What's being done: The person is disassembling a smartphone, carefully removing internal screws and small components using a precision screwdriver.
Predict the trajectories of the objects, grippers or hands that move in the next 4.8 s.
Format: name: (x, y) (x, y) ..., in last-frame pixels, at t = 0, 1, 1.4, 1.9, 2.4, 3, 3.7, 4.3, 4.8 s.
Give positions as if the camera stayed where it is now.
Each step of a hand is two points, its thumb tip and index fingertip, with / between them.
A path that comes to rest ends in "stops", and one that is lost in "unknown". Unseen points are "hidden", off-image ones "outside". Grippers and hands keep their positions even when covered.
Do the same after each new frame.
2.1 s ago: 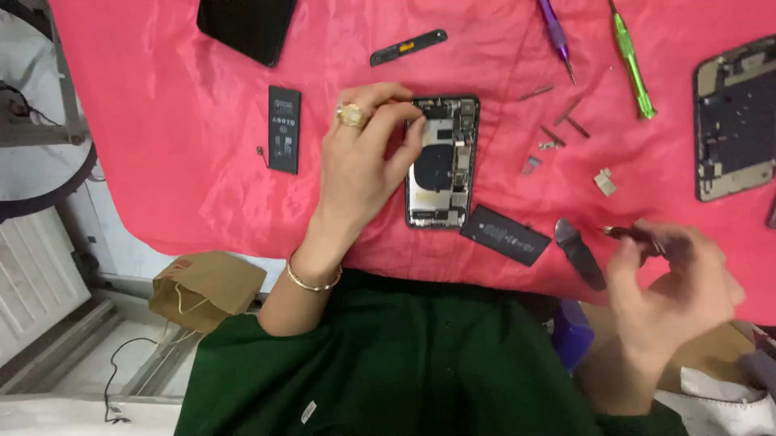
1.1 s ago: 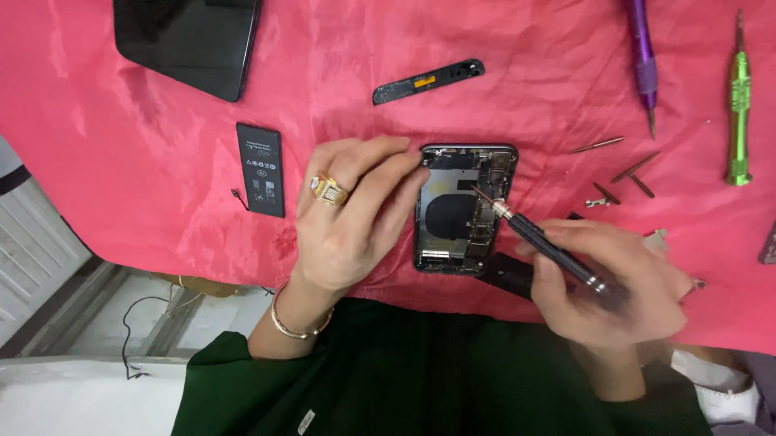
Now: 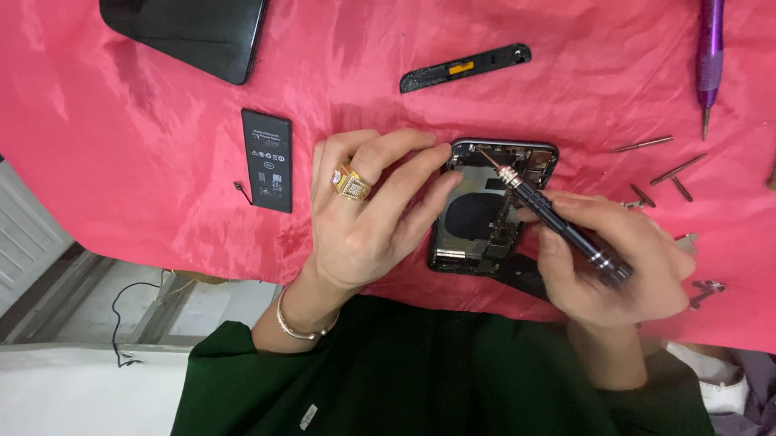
opened black smartphone body: (487, 208) (490, 211) (490, 213) (490, 212) (491, 215) (494, 215) (495, 222) (496, 226) (501, 234)
black precision screwdriver: (560, 222) (559, 221) (564, 221) (562, 219) (563, 219) (590, 229) (581, 229) (576, 224) (596, 235)
left hand: (455, 170)/(446, 147) (456, 172)/(446, 150) (456, 171)/(446, 151) (458, 172)/(448, 151) (458, 173)/(447, 156) (462, 171)/(448, 155) (460, 174)/(449, 160) (461, 182)/(452, 164) (477, 172)/(486, 173)
right hand: (551, 221)/(569, 204) (551, 223)/(569, 200) (557, 219)/(571, 197) (551, 220)/(562, 192) (553, 215)/(563, 193) (582, 230)/(599, 205) (573, 231)/(588, 207) (572, 228)/(585, 207) (587, 240)/(603, 211)

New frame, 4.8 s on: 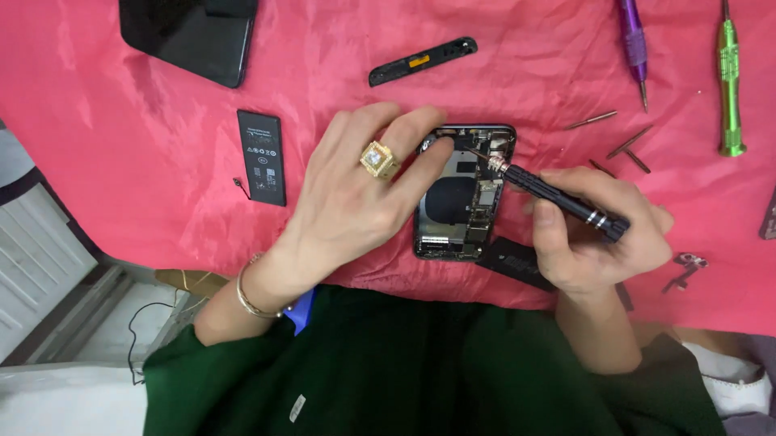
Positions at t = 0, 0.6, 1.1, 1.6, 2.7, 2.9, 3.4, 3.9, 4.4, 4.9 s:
opened black smartphone body: (461, 194) (478, 200) (476, 200) (466, 197) (459, 203) (461, 204) (464, 206) (468, 203) stops
black precision screwdriver: (553, 195) (561, 199) (552, 200) (535, 189) (528, 187) (528, 185) (524, 187) (529, 186) (526, 185) (520, 183)
left hand: (435, 140)/(442, 138) (461, 127)/(457, 145) (431, 132)/(435, 144) (436, 149)/(429, 143) (434, 155)/(428, 142) (435, 154)/(427, 145) (447, 152)/(436, 145) (439, 142)/(439, 145) (425, 127)/(436, 137) (428, 131)/(432, 133)
right hand: (544, 199)/(559, 174) (554, 200)/(563, 184) (544, 200)/(555, 185) (528, 184)/(541, 173) (520, 185)/(532, 172) (522, 184)/(531, 173) (521, 190)/(525, 173) (528, 190)/(536, 170) (523, 187)/(532, 169) (514, 186)/(523, 166)

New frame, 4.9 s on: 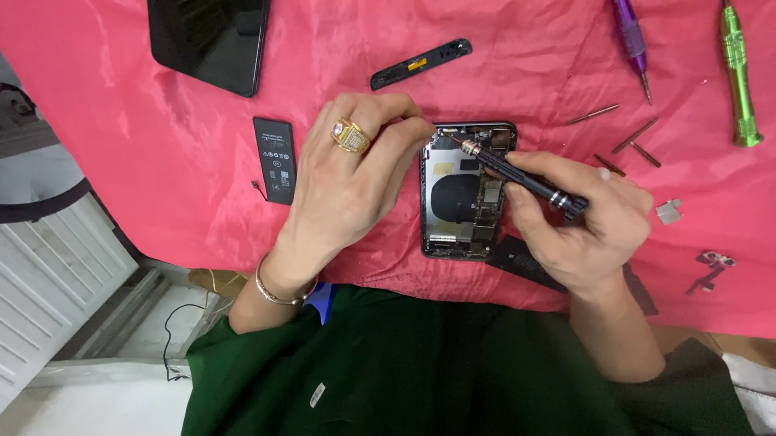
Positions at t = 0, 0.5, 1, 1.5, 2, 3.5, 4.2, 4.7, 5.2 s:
opened black smartphone body: (466, 191) (468, 192) (467, 193) (467, 191) (472, 190) (456, 181) stops
black precision screwdriver: (519, 176) (519, 176) (529, 186) (536, 199) (537, 198) (517, 176) (526, 177) (525, 176) (517, 177)
left hand: (421, 126)/(425, 128) (425, 129)/(425, 126) (423, 127)/(430, 131) (423, 128)/(438, 132) (438, 131)/(438, 131) (417, 131)/(419, 113) stops
right hand: (513, 179)/(521, 159) (514, 182)/(522, 161) (524, 189)/(529, 170) (520, 196)/(522, 192) (523, 195)/(523, 193) (509, 177)/(523, 156) (517, 177)/(533, 158) (519, 178)/(531, 157) (510, 179)/(525, 159)

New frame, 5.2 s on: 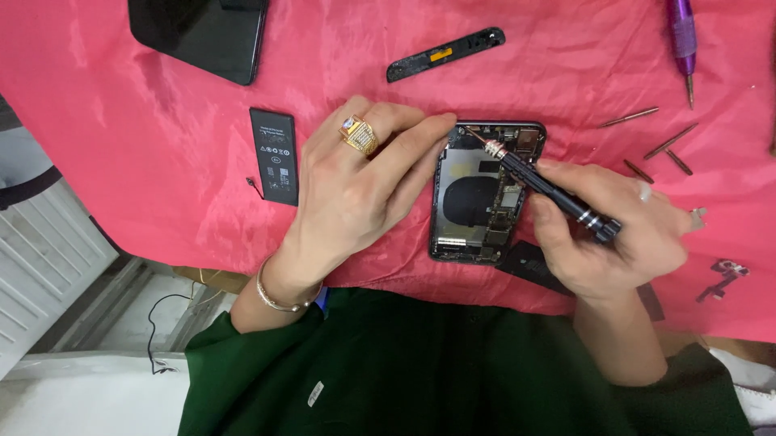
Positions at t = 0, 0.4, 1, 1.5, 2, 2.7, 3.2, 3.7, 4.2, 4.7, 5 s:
opened black smartphone body: (484, 193) (483, 192) (486, 195) (485, 196) (479, 217) (450, 243) (450, 245) (450, 241) (454, 236) (459, 207) (459, 190)
black precision screwdriver: (547, 187) (550, 187) (559, 189) (551, 187) (549, 189) (527, 210) (531, 215) (529, 207) (542, 206) (544, 186) (551, 184)
left hand: (442, 136)/(447, 115) (442, 137)/(447, 114) (447, 136)/(447, 119) (449, 140)/(448, 121) (444, 148)/(448, 132) (422, 170)/(425, 152) (424, 172)/(427, 153) (425, 167)/(428, 149) (430, 162)/(433, 148) (435, 142)/(438, 125) (432, 131)/(439, 118)
right hand: (540, 189)/(555, 166) (545, 189)/(555, 169) (552, 190)/(563, 171) (546, 189)/(560, 169) (547, 187)/(556, 171) (536, 214)/(543, 186) (534, 215)/(545, 190) (535, 209)/(544, 183) (546, 207)/(549, 183) (542, 193)/(556, 164) (549, 191)/(559, 163)

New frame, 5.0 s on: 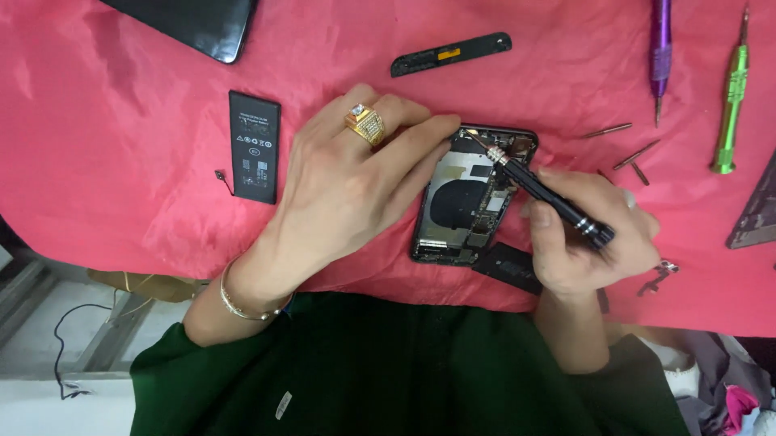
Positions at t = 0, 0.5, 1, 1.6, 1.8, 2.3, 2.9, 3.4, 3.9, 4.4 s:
opened black smartphone body: (469, 196) (470, 188) (471, 182) (474, 176) (472, 177) (471, 191) (469, 232) (511, 341) outside outside
black precision screwdriver: (544, 193) (541, 190) (544, 191) (544, 190) (543, 190) (574, 198) (589, 330) (582, 409) stops
left hand: (445, 136)/(453, 122) (446, 132)/(452, 116) (448, 130)/(454, 113) (450, 126)/(456, 110) (447, 127)/(453, 111) (450, 146)/(437, 119) (437, 196)/(424, 182) (487, 300)/(518, 295) outside outside
right hand: (543, 200)/(548, 173) (539, 203)/(548, 175) (541, 206)/(553, 179) (542, 207)/(553, 178) (542, 209)/(552, 181) (572, 216)/(575, 186) (564, 270)/(567, 295) (568, 306)/(570, 302) outside outside

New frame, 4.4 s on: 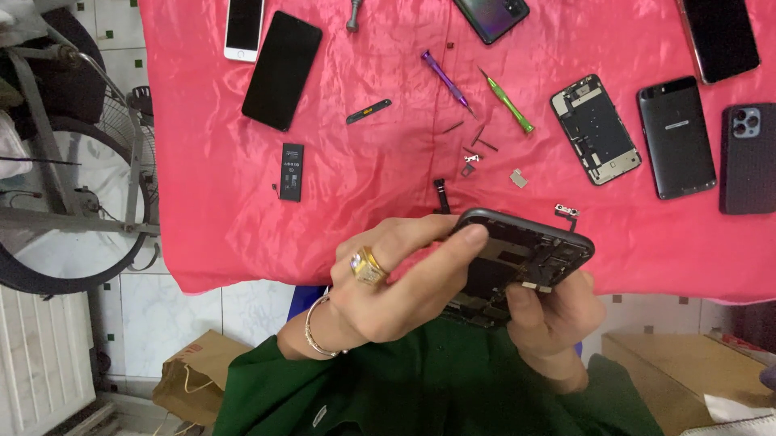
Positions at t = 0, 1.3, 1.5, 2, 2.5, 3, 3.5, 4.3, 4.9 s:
opened black smartphone body: (507, 266) (501, 285) (499, 296) (500, 297) (496, 277) (497, 278) (495, 273) (487, 276) (484, 274)
left hand: (456, 252)/(474, 235) (478, 267)/(451, 210) (495, 293)/(470, 207) (489, 293)/(482, 219) (466, 238)/(458, 233) (460, 234)/(467, 232) (454, 230)/(462, 224) (464, 237)/(444, 201) (463, 231)/(442, 207)
right hand: (518, 282)/(521, 274) (526, 277)/(516, 249) (523, 279)/(500, 255) (523, 289)/(508, 261) (504, 292)/(520, 274) (505, 294)/(522, 273) (505, 289)/(515, 272) (505, 290)/(513, 283) (503, 286)/(507, 279)

